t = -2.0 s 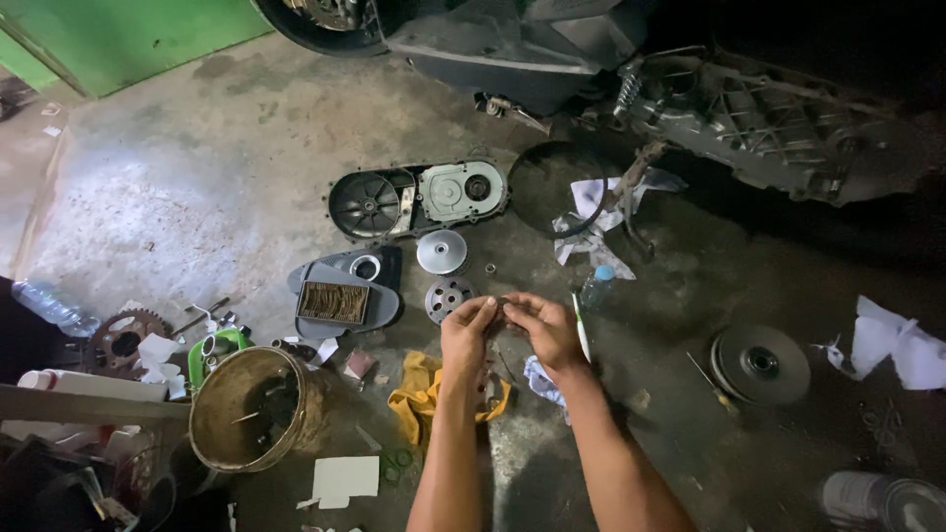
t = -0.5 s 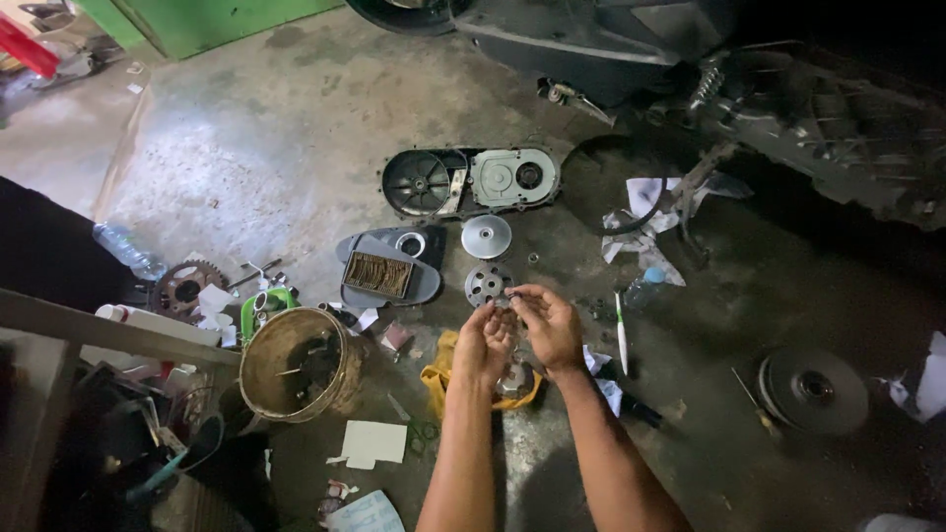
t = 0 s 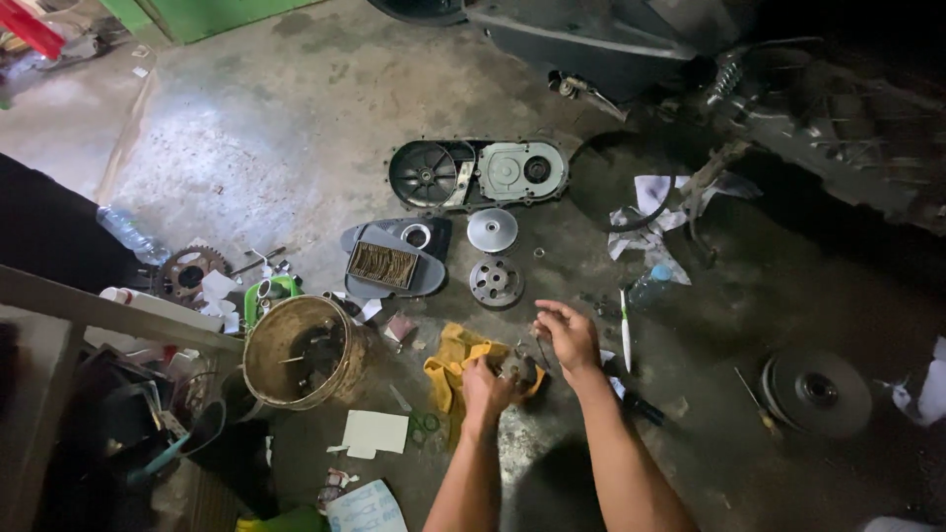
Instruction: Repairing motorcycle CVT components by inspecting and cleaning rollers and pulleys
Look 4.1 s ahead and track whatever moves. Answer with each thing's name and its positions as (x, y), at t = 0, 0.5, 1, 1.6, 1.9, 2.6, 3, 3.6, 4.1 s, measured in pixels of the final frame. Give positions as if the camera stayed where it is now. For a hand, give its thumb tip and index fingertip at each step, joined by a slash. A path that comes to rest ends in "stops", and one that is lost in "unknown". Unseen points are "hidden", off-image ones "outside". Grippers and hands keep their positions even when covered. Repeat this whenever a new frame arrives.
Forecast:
metal variator ramp plate: (517, 369) (521, 365) (531, 345) (538, 335) (534, 336) (536, 322) (539, 318) (540, 321) (531, 324)
small black slide piece: (537, 327) (551, 330) (544, 320) (547, 307) (541, 304) (533, 290) (538, 287) (537, 290) (525, 292)
left hand: (512, 369)/(493, 363) (524, 371)/(508, 357) (528, 329)/(520, 328) (530, 312)/(517, 318) (533, 310)/(529, 293) (524, 297)/(520, 280) (528, 294)/(526, 280) (531, 295)/(528, 281) (518, 296)/(515, 282)
right hand: (540, 316)/(537, 304) (552, 325)/(555, 314) (548, 316)/(547, 300) (546, 306)/(552, 282) (542, 307)/(549, 280) (547, 291)/(546, 281) (549, 289)/(544, 278) (544, 295)/(545, 284) (530, 296)/(530, 286)

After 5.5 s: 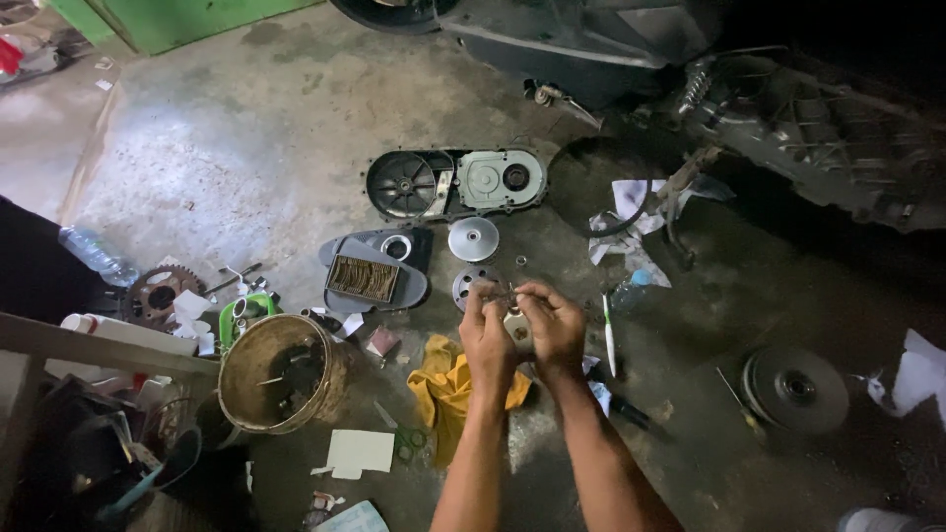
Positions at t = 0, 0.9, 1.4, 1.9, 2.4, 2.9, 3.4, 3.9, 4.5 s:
left hand: (501, 305)/(509, 292) (492, 305)/(497, 291) (493, 300)/(482, 275) (498, 300)/(490, 277) (494, 302)/(490, 280) (471, 290)/(469, 279) (495, 299)/(506, 292) (504, 307)/(514, 298) (504, 308)/(512, 298)
right hand: (521, 302)/(517, 292) (524, 303)/(508, 285) (518, 303)/(509, 281) (535, 288)/(509, 295) (538, 284)/(513, 292) (523, 297)/(506, 308) (510, 302)/(494, 305) (523, 311)/(507, 312) (515, 300)/(507, 284)

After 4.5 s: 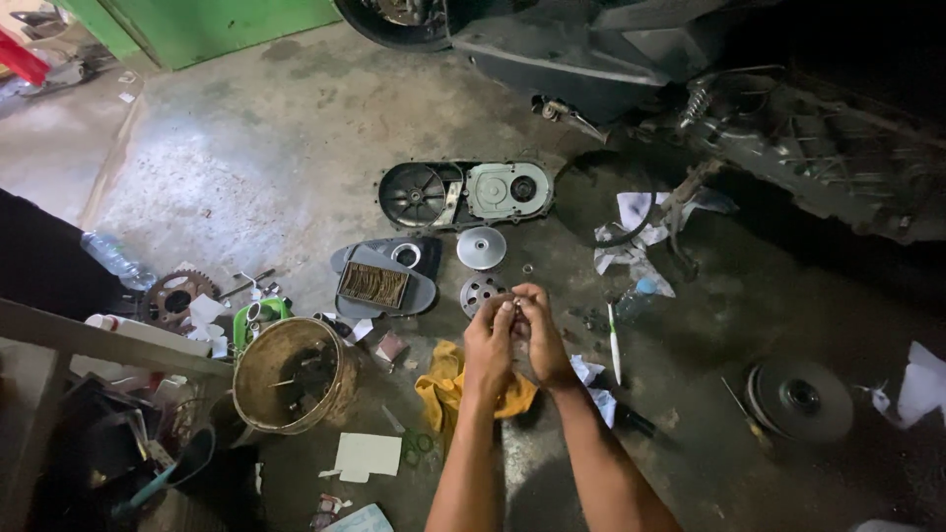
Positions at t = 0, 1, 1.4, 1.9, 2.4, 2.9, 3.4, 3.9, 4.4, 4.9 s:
metal variator ramp plate: (519, 325) (519, 326) (516, 322) (504, 311) (494, 317) (503, 320) (500, 314) (497, 315) stops
left hand: (509, 310)/(518, 301) (516, 302)/(518, 287) (504, 305)/(511, 292) (487, 309)/(490, 298) (475, 305)/(476, 303) (471, 304)/(470, 300) (468, 307)/(467, 295) (482, 313)/(473, 290) (479, 321)/(470, 296) (479, 327)/(470, 302)
right hand: (520, 303)/(513, 287) (521, 311)/(524, 288) (520, 302)/(518, 288) (516, 308)/(517, 286) (507, 312)/(503, 292) (514, 312)/(509, 290) (511, 316)/(516, 296) (508, 323)/(515, 300) (518, 319)/(519, 300) (521, 316)/(517, 301)

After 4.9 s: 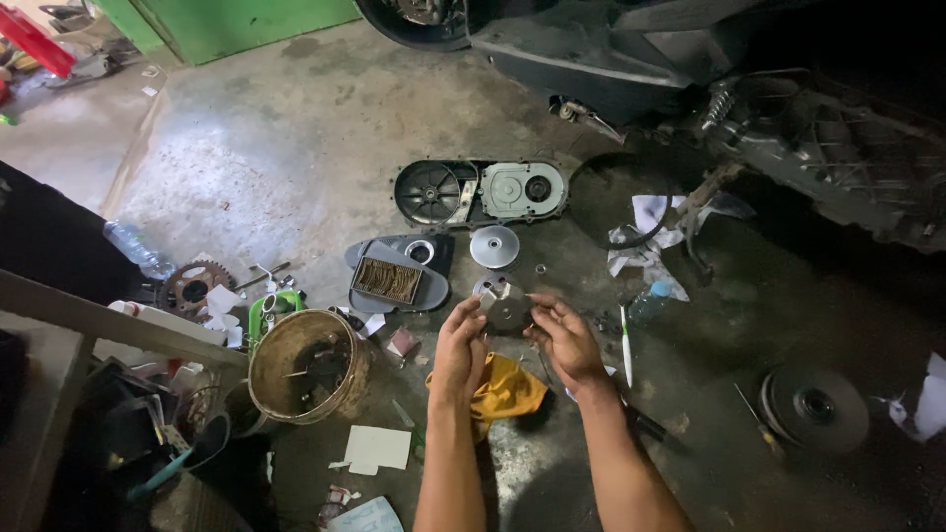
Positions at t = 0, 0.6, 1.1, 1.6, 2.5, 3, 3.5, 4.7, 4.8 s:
metal variator ramp plate: (506, 309) (513, 310) (511, 304) (510, 316) (508, 367) (502, 362) (500, 362) (492, 348) (494, 351)
left hand: (492, 324)/(484, 299) (498, 322)/(495, 312) (500, 329)/(502, 316) (497, 323)/(494, 313) (491, 364)/(488, 356) (486, 360)/(487, 354) (484, 361)/(484, 353) (504, 348)/(488, 340) (520, 342)/(509, 337)
right hand: (534, 314)/(530, 299) (541, 312)/(536, 302) (542, 307)/(541, 302) (537, 317)/(534, 309) (535, 375)/(527, 362) (524, 368)/(520, 355) (522, 370)/(524, 355) (571, 361)/(571, 356) (586, 362)/(587, 357)

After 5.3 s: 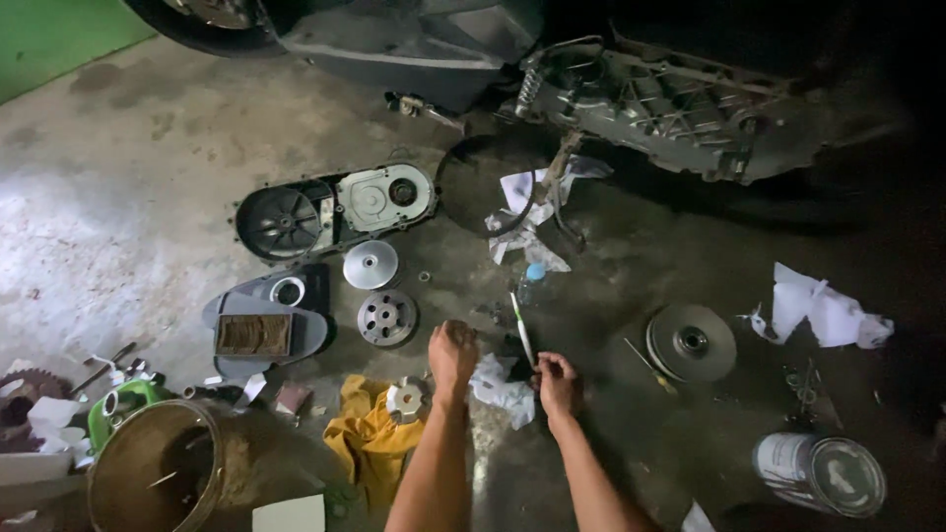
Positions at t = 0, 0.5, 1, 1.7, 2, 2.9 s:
small dark slide piece: hidden hidden (427, 315) (369, 381) (372, 386) (373, 395)
left hand: (468, 335)/(464, 331) (482, 315)/(478, 306) (435, 313)/(437, 311) (381, 374)/(372, 370) (384, 374)/(376, 371) (383, 384)/(376, 382)
right hand: (541, 359)/(543, 357) (560, 359)/(558, 353) (505, 354)/(502, 349) (454, 388)/(457, 391) (454, 391)/(458, 389) (451, 395)/(461, 386)

